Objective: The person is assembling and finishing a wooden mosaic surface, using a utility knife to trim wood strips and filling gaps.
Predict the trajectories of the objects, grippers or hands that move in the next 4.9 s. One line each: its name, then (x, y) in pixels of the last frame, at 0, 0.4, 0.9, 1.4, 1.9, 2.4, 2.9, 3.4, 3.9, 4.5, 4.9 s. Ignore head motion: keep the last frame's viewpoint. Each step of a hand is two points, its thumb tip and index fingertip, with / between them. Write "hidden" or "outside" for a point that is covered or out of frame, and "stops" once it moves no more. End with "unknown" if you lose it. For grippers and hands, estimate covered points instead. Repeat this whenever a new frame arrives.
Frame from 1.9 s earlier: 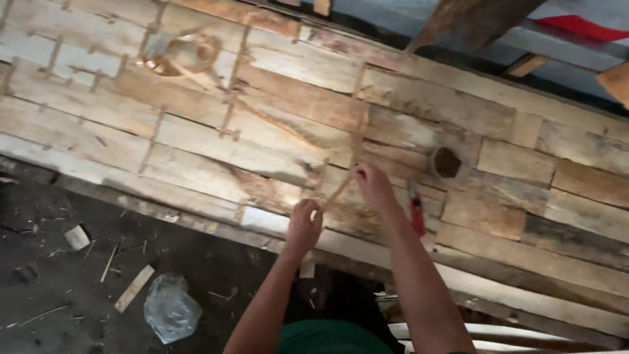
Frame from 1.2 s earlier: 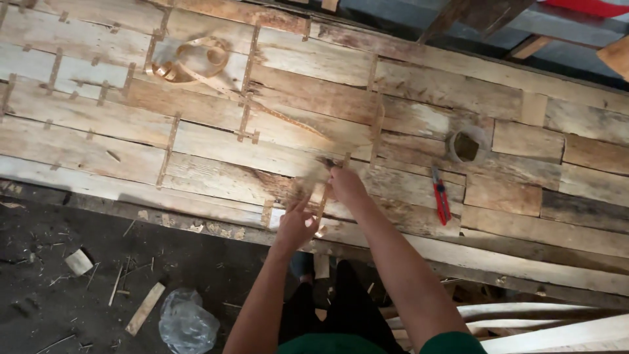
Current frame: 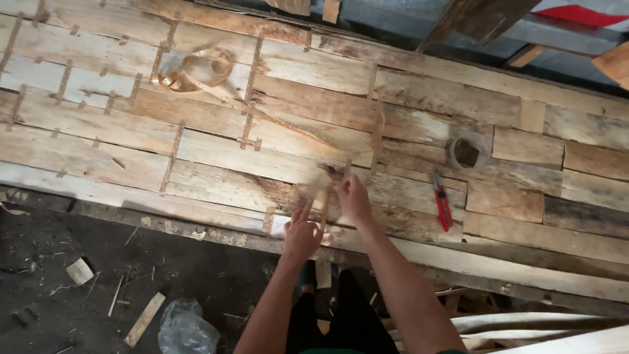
short strip of brown paper tape: (326, 206) (327, 206) (327, 204) (328, 204) (328, 205) (327, 206) (328, 207) (328, 209) (329, 235) (329, 244) (329, 216)
left hand: (321, 233)/(317, 235) (323, 232)/(318, 234) (323, 230)/(318, 232) (324, 230)/(319, 232) (324, 230)/(319, 233) (324, 229)/(318, 234) (326, 233)/(322, 232) (325, 229)/(322, 236) (331, 235)/(330, 235) (326, 239)/(322, 235) (326, 216)/(325, 217)
right hand: (335, 186)/(345, 185) (331, 183)/(344, 187) (330, 187)/(342, 185) (331, 192)/(343, 180) (328, 197)/(341, 185) (326, 208)/(339, 186) (324, 223)/(336, 193) (325, 218)/(335, 191) (324, 220)/(333, 192) (337, 198)/(340, 189) (403, 186)/(404, 183)

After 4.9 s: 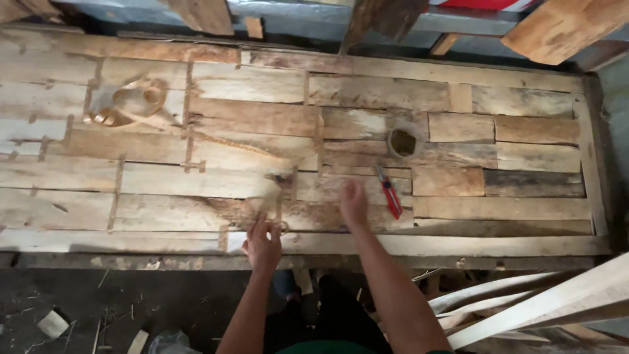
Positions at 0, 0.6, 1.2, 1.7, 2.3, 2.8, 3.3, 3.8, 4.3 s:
short strip of brown paper tape: (279, 227) (272, 219) (264, 218) (260, 223) (257, 224) (259, 225) (262, 226) (259, 227) (257, 223)
clear plastic cup with sponge: (404, 141) (385, 136) (334, 155) (336, 161) stops
left hand: (275, 228)/(275, 229) (266, 221)/(265, 218) (263, 224)/(259, 212) (252, 226)/(254, 223) (248, 227)/(250, 223) (251, 229)/(253, 225) stops
right hand: (348, 184)/(349, 181) (391, 146)/(390, 146) (331, 168)/(339, 153) (290, 232)/(287, 225) (276, 246)/(264, 227) (276, 238)/(261, 218) (275, 214)/(282, 210) (268, 228)/(282, 214) (274, 214)/(282, 208)

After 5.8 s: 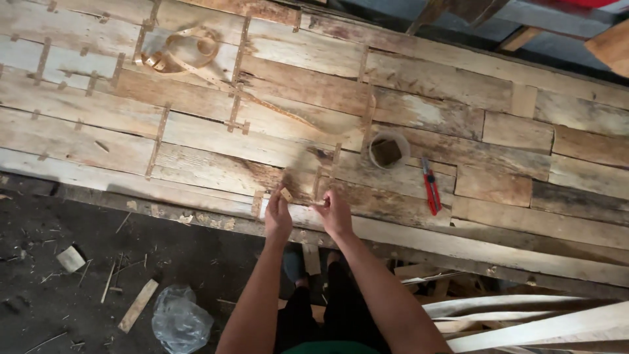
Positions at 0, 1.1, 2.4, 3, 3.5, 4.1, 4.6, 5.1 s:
short strip of brown paper tape: (286, 195) (346, 206) (384, 154) (381, 158) (341, 197) (321, 224) (306, 228) (305, 224)
left hand: (283, 196)/(284, 186) (344, 208)/(343, 206) (385, 158)/(373, 167) (388, 160)/(378, 174) (341, 198)/(341, 202) (318, 229)/(316, 235) (302, 239)/(303, 242) (305, 236)/(306, 242)
right hand: (310, 207)/(325, 200) (347, 203)/(345, 200) (378, 158)/(397, 152) (378, 156)/(395, 157) (390, 152)/(390, 152) (328, 213)/(329, 206) (311, 210)/(315, 209) (307, 210)/(312, 207)

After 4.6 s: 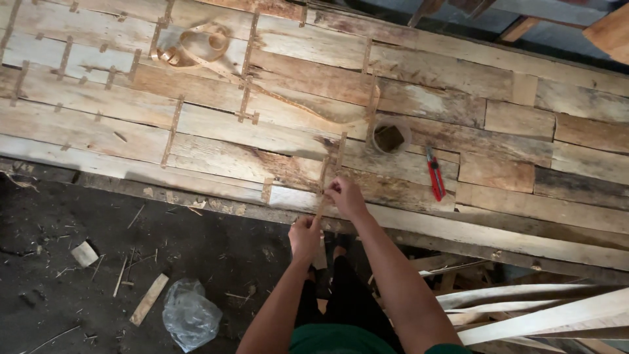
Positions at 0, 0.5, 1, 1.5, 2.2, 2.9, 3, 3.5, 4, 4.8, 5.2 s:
left hand: (317, 217)/(318, 221) (319, 216)/(320, 222) (317, 216)/(318, 223) (317, 218)/(318, 226) (318, 219)/(318, 225) (316, 218)/(315, 225) (316, 218)/(315, 225) (330, 228)/(328, 231) (307, 205)/(303, 189) (319, 190)/(313, 177) (319, 188)/(314, 172)
right hand: (326, 190)/(330, 189) (322, 190)/(326, 188) (320, 192)/(328, 188) (320, 192)/(329, 186) (321, 188)/(330, 184) (317, 198)/(330, 185) (318, 198)/(329, 186) (317, 198)/(329, 174) (322, 192)/(327, 185) (324, 169)/(335, 167) (319, 171)/(337, 167)

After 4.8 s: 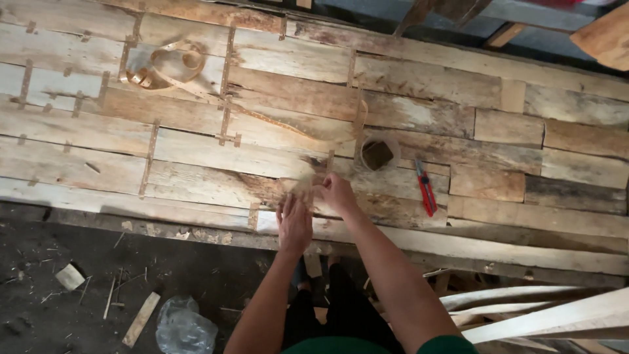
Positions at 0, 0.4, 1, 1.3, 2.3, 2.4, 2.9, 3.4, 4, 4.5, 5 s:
left hand: (310, 212)/(303, 199) (309, 211)/(303, 194) (309, 211)/(304, 195) (308, 213)/(303, 199) (301, 209)/(301, 196) (301, 209)/(301, 196) (298, 209)/(301, 200) (298, 211)/(300, 209) (307, 216)/(304, 206) (342, 230)/(342, 230) (350, 208)/(350, 209)
right hand: (314, 188)/(326, 185) (309, 191)/(327, 185) (311, 183)/(327, 186) (309, 177)/(325, 181) (309, 194)/(322, 181) (309, 199)/(324, 189) (308, 223)/(317, 180) (307, 223)/(318, 180) (313, 225)/(320, 205) (345, 228)/(341, 227) (388, 178)/(396, 164)

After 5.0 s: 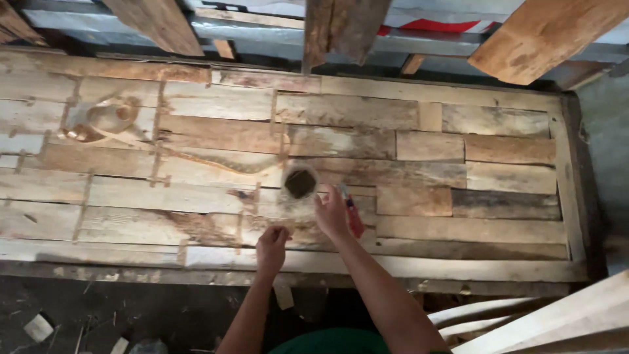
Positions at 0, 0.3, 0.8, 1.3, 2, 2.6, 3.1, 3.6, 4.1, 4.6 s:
clear plastic cup with sponge: (301, 182) (288, 178) (319, 182) (392, 183) (428, 176) (434, 173) stops
red utility knife: (351, 212) (351, 212) (351, 212) (351, 212) (351, 212) (350, 208) (375, 181) (439, 149) (434, 149) (433, 149)
left hand: (284, 230)/(286, 231) (284, 228)/(285, 229) (305, 221)/(307, 221) (339, 215)/(339, 218) (368, 216)/(367, 217) (334, 206)/(334, 212) (353, 197)/(352, 200) (399, 171)/(394, 164) (407, 172)/(404, 164) (405, 176)/(398, 163)
right hand: (315, 197)/(323, 184) (296, 184)/(305, 170) (331, 188)/(330, 180) (403, 192)/(399, 200) (434, 185)/(432, 191) (344, 208)/(351, 197) (367, 191)/(370, 183) (434, 160)/(432, 146) (429, 158)/(424, 148) (428, 160)/(425, 148)

